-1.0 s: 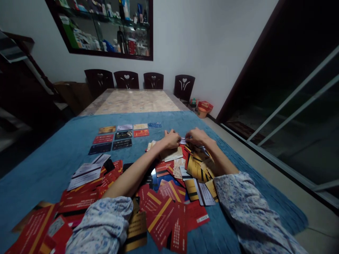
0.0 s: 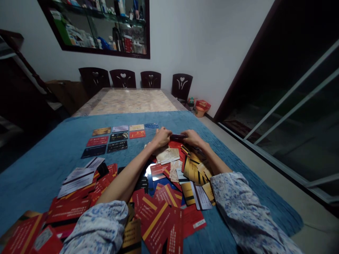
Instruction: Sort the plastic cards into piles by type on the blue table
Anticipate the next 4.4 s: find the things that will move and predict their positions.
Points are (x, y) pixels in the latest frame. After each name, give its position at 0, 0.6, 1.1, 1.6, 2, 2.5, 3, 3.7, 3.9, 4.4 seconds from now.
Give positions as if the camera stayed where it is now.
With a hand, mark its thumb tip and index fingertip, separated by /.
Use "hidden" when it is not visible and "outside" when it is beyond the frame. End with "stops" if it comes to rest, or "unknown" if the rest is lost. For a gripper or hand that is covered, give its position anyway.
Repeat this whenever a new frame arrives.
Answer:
pale lavender card: (177, 136) (176, 133) (177, 131) (174, 135) (172, 134) (172, 134) (173, 134) (164, 136) (160, 137) (142, 135)
left hand: (169, 136)/(172, 140) (168, 134)/(170, 139) (170, 132)/(173, 128) (170, 134)/(173, 134) (166, 135)/(170, 131) (165, 135)/(169, 130) (166, 138)/(169, 131) (157, 141)/(160, 135) (153, 141)/(157, 135) (136, 141)/(141, 136)
right hand: (183, 140)/(182, 141) (183, 136)/(180, 136) (181, 129)/(178, 127) (176, 133)/(175, 133) (179, 135)/(175, 131) (178, 138)/(174, 128) (178, 138)/(175, 129) (170, 141)/(170, 136) (166, 141)/(166, 134) (151, 140)/(151, 134)

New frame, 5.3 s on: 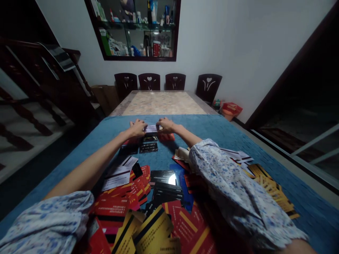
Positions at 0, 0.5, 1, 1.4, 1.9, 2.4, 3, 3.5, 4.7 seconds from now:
black card with gold lettering: (201, 163) (201, 163) (201, 163) (201, 163) (201, 163) (201, 163) (201, 163) (203, 162) (200, 155)
left hand: (144, 133)/(147, 131) (143, 133)/(145, 131) (144, 134)/(145, 132) (143, 133)/(146, 132) (147, 130)/(151, 124) (169, 137)/(173, 132) (196, 149)/(198, 146) (199, 168)/(197, 163) (191, 154)/(198, 152)
right hand: (158, 133)/(157, 129) (155, 133)/(155, 130) (155, 133)/(155, 131) (155, 132)/(155, 130) (160, 131)/(158, 128) (178, 133)/(175, 132) (207, 145)/(202, 143) (209, 165)/(204, 159) (214, 154)/(206, 151)

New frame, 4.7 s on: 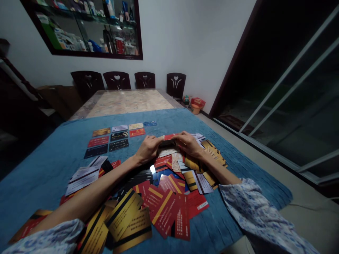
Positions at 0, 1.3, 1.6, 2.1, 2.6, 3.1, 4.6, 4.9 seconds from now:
black card with gold lettering: (167, 143) (167, 142) (168, 142) (166, 143) (155, 146) (140, 143) (118, 136) (118, 137)
left hand: (158, 144)/(165, 141) (159, 149)/(163, 137) (160, 150)/(165, 137) (159, 150)/(163, 139) (148, 152)/(152, 144) (133, 150)/(137, 142) (111, 142)/(116, 138) (111, 142)/(116, 138)
right hand: (176, 140)/(171, 139) (174, 145)/(169, 135) (174, 147)/(169, 135) (171, 149)/(168, 137) (163, 151)/(158, 140) (148, 148)/(144, 138) (128, 140)/(126, 136) (128, 140)/(127, 137)

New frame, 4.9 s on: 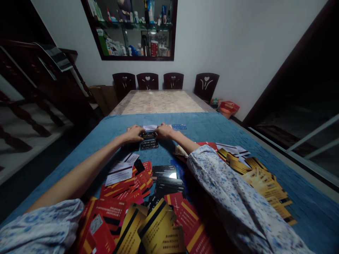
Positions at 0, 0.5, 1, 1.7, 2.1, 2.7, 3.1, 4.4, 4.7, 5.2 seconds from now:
gold card: hidden hidden hidden hidden hidden (231, 158) (231, 158) (236, 161) (227, 154) (221, 154)
left hand: (141, 139)/(145, 135) (142, 140)/(145, 136) (142, 138)/(146, 135) (142, 135)/(146, 134) (164, 139)/(168, 139) (214, 161)/(215, 160) (219, 157)/(226, 156) (236, 171)/(235, 173) (223, 160)/(220, 161) (212, 155)/(214, 155)
right hand: (156, 138)/(155, 135) (156, 138)/(153, 134) (156, 137)/(152, 134) (161, 135)/(156, 132) (182, 133)/(177, 130) (229, 145)/(223, 141) (236, 150)/(230, 146) (235, 154)/(229, 154) (231, 158)/(226, 156) (226, 162)/(222, 156)

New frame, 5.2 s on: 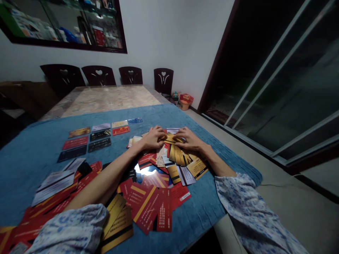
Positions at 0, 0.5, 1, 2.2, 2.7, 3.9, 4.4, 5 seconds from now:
gold card: (171, 139) (169, 139) (167, 136) (167, 133) (165, 134) (151, 136) (137, 138) (114, 139)
left hand: (163, 142)/(165, 141) (163, 142)/(165, 143) (162, 135)/(162, 138) (159, 137)/(165, 130) (159, 140)/(164, 130) (143, 142)/(144, 139) (127, 145)/(129, 142) (104, 147)/(108, 143)
right hand: (174, 145)/(172, 141) (170, 145)/(168, 141) (170, 137)/(166, 137) (172, 137)/(167, 128) (169, 139)/(168, 129) (157, 141)/(155, 133) (143, 143)/(143, 138) (121, 144)/(122, 138)

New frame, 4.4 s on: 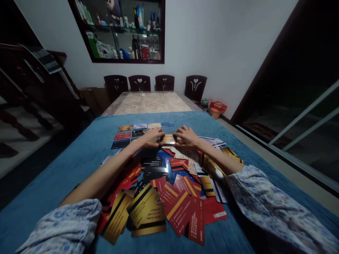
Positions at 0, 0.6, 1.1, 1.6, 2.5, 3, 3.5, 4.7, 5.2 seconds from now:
gold card: (169, 139) (150, 137) (138, 134) (129, 131) (124, 129) stops
left hand: (160, 144)/(162, 141) (142, 142)/(145, 139) (132, 140)/(136, 134) (124, 137)/(128, 131) unknown
right hand: (174, 145)/(175, 140) (156, 141)/(157, 137) (145, 139)/(145, 134) (135, 136)/(136, 131) (131, 132)/(131, 130) (131, 132)/(132, 130) (131, 132)/(132, 130) (124, 157)/(120, 155) (120, 172)/(116, 166)

